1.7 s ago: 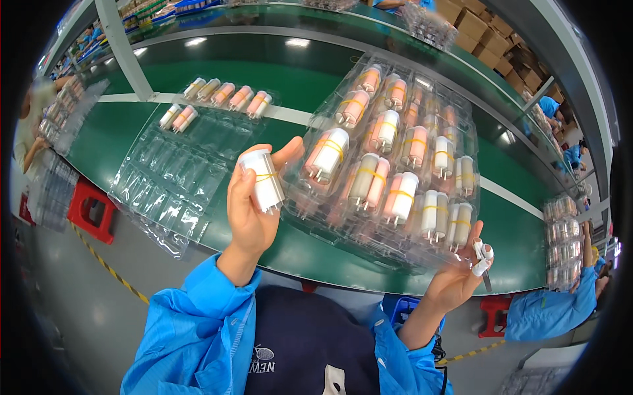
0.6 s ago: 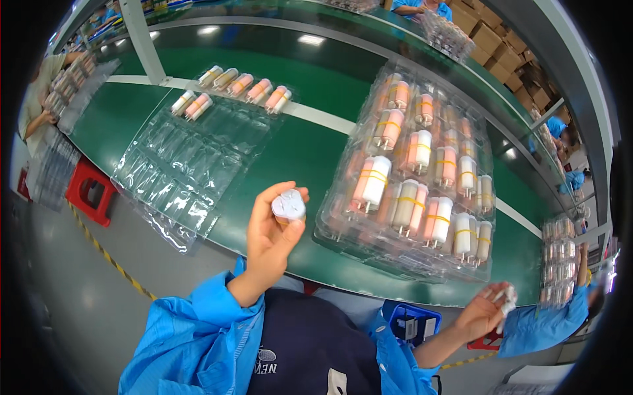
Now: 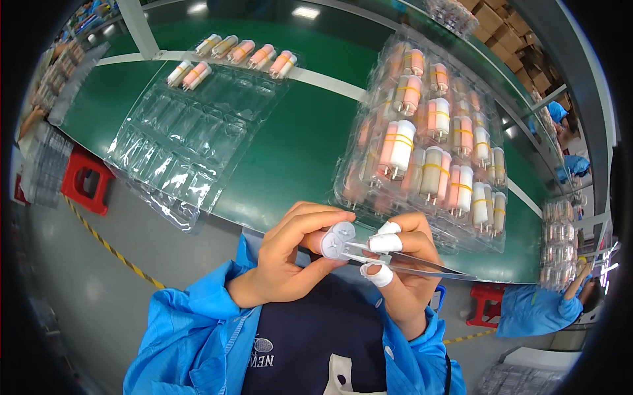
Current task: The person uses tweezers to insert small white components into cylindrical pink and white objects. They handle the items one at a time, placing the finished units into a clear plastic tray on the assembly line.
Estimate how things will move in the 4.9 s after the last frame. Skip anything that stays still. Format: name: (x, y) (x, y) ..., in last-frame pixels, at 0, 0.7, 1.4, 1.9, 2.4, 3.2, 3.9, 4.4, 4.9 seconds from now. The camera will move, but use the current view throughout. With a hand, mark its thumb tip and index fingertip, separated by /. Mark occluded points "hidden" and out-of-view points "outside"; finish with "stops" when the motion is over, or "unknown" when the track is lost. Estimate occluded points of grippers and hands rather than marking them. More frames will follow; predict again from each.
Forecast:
metal tweezers: (410, 265) (414, 265) (411, 260) (415, 256) (418, 257) (416, 247) (411, 251) stops
left hand: (341, 259)/(342, 216) (342, 255)/(354, 217) (343, 252)/(351, 215) (338, 252)/(352, 220) (338, 276)/(352, 229) (339, 279)/(352, 228) (340, 270)/(348, 227) (339, 261)/(330, 210) (336, 260)/(339, 214)
right hand: (358, 271)/(375, 243) (368, 262)/(376, 240) (370, 255)/(375, 240) (361, 254)/(364, 241) (373, 258)/(379, 236) (372, 250)/(377, 233) (365, 248)/(363, 238) (374, 255)/(381, 229) (368, 250)/(377, 229)

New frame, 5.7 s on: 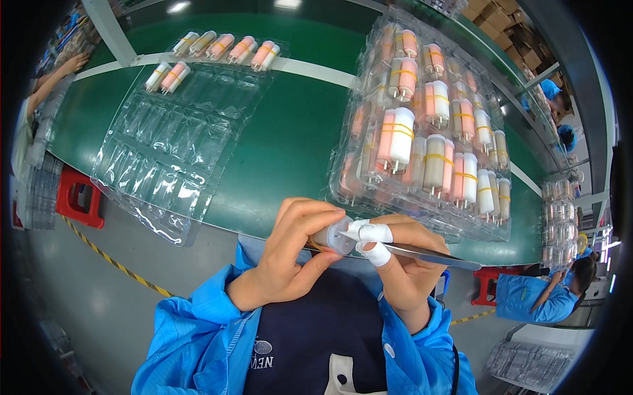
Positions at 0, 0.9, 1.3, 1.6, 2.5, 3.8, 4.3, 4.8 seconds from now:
metal tweezers: (413, 253) (424, 245) (420, 247) (421, 246) (417, 245) (417, 258) (412, 257) (411, 254)
left hand: (339, 254)/(338, 213) (337, 256)/(342, 214) (339, 262)/(341, 216) (340, 263)/(341, 215) (340, 258)/(343, 218) (337, 254)/(326, 214) (332, 249)/(327, 218) (332, 248)/(327, 220)
right hand: (361, 246)/(367, 228) (378, 247)/(383, 227) (374, 247)/(379, 225) (373, 244)/(378, 222) (367, 242)/(364, 227) (372, 254)/(382, 228) (362, 252)/(370, 230) (365, 248)/(371, 230)

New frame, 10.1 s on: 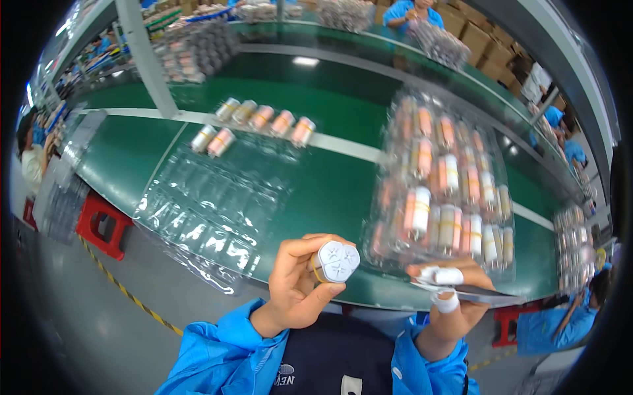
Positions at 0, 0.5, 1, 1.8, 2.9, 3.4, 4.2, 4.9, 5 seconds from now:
metal tweezers: (467, 292) (446, 297) (482, 316) (513, 317) (501, 276) (484, 269) (487, 261) hidden hidden
rubber-banded bundle of pink, white and beige tubes: (334, 264) (304, 240) (357, 256) (426, 269) (466, 136) (452, 134) (451, 136) (458, 143) (462, 144)
stack of clear plastic trays filled with tube bundles: (442, 190) (442, 190) (442, 190) (442, 190) (442, 190) (442, 190) (439, 187) (451, 196) (454, 197)
left hand: (344, 287)/(325, 239) (301, 266)/(304, 205) (363, 290)/(348, 220) (412, 275)/(438, 261) (478, 158)/(469, 126) (458, 155)/(459, 122) (346, 182)/(338, 162) (362, 233)/(371, 216) (366, 234)/(372, 216)
right hand: (431, 295)/(434, 278) (405, 298)/(407, 282) (450, 318)/(453, 299) (502, 317)/(498, 299) (500, 265)/(498, 261) (491, 263)/(487, 261) (480, 260)/(471, 253) (487, 270)/(482, 262) (491, 276)/(487, 268)

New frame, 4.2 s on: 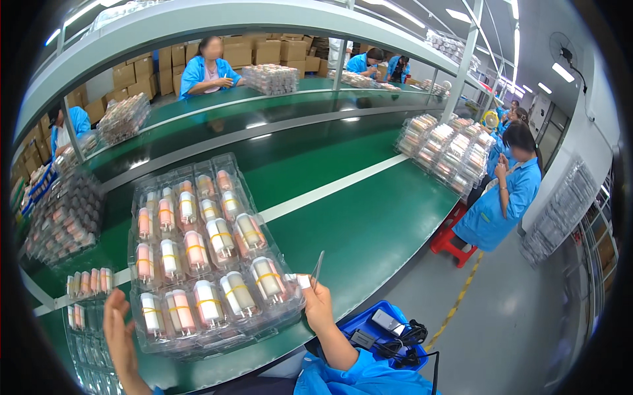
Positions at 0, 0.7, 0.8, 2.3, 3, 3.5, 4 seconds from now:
rubber-banded bundle of pink, white and beige tubes: (187, 206) (195, 207) (198, 205) (202, 208) (198, 217) stops
stack of clear plastic trays filled with tube bundles: (203, 257) (214, 257) (214, 258) (206, 264) (207, 274) stops
left hand: (121, 311)/(123, 294) (162, 336)/(171, 316) (164, 335)/(173, 315) (188, 332)/(186, 310) (183, 374)/(162, 336) (112, 288)/(104, 277) (122, 280)/(112, 267)
right hand: (305, 278)/(293, 278) (328, 277)/(318, 273) (339, 277)/(330, 273) (347, 276)/(342, 267) (374, 265)/(373, 262) (365, 276)/(372, 262) (364, 279)/(368, 270)

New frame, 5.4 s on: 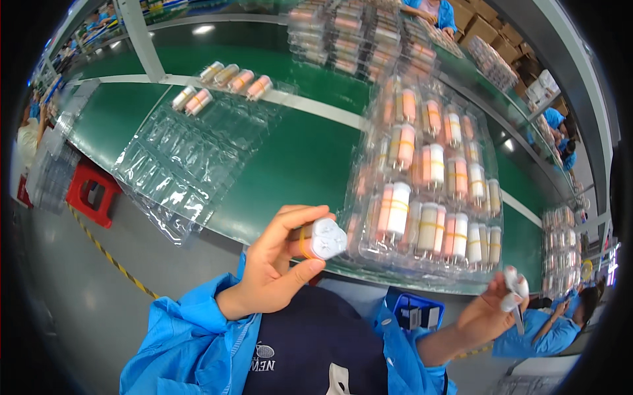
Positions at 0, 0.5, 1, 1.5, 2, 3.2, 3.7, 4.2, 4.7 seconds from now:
metal tweezers: (517, 314) (401, 290) (389, 294) (388, 292) (389, 290) (388, 289) (394, 287) (397, 295) (397, 294)
rubber-banded bundle of pink, white and beige tubes: (318, 239) (320, 265) (315, 269) (314, 268) hidden (311, 267) (316, 275) (311, 281) (310, 281)
left hand: (322, 262)/(321, 208) (319, 288)/(334, 240) stops
right hand: (513, 301)/(519, 281) (355, 299)/(373, 266) (342, 298)/(355, 273) (342, 293)/(353, 270) (346, 287)/(355, 268) (345, 285)/(352, 267) (344, 286)/(346, 270) (349, 295)/(359, 274) (351, 293)/(361, 271)

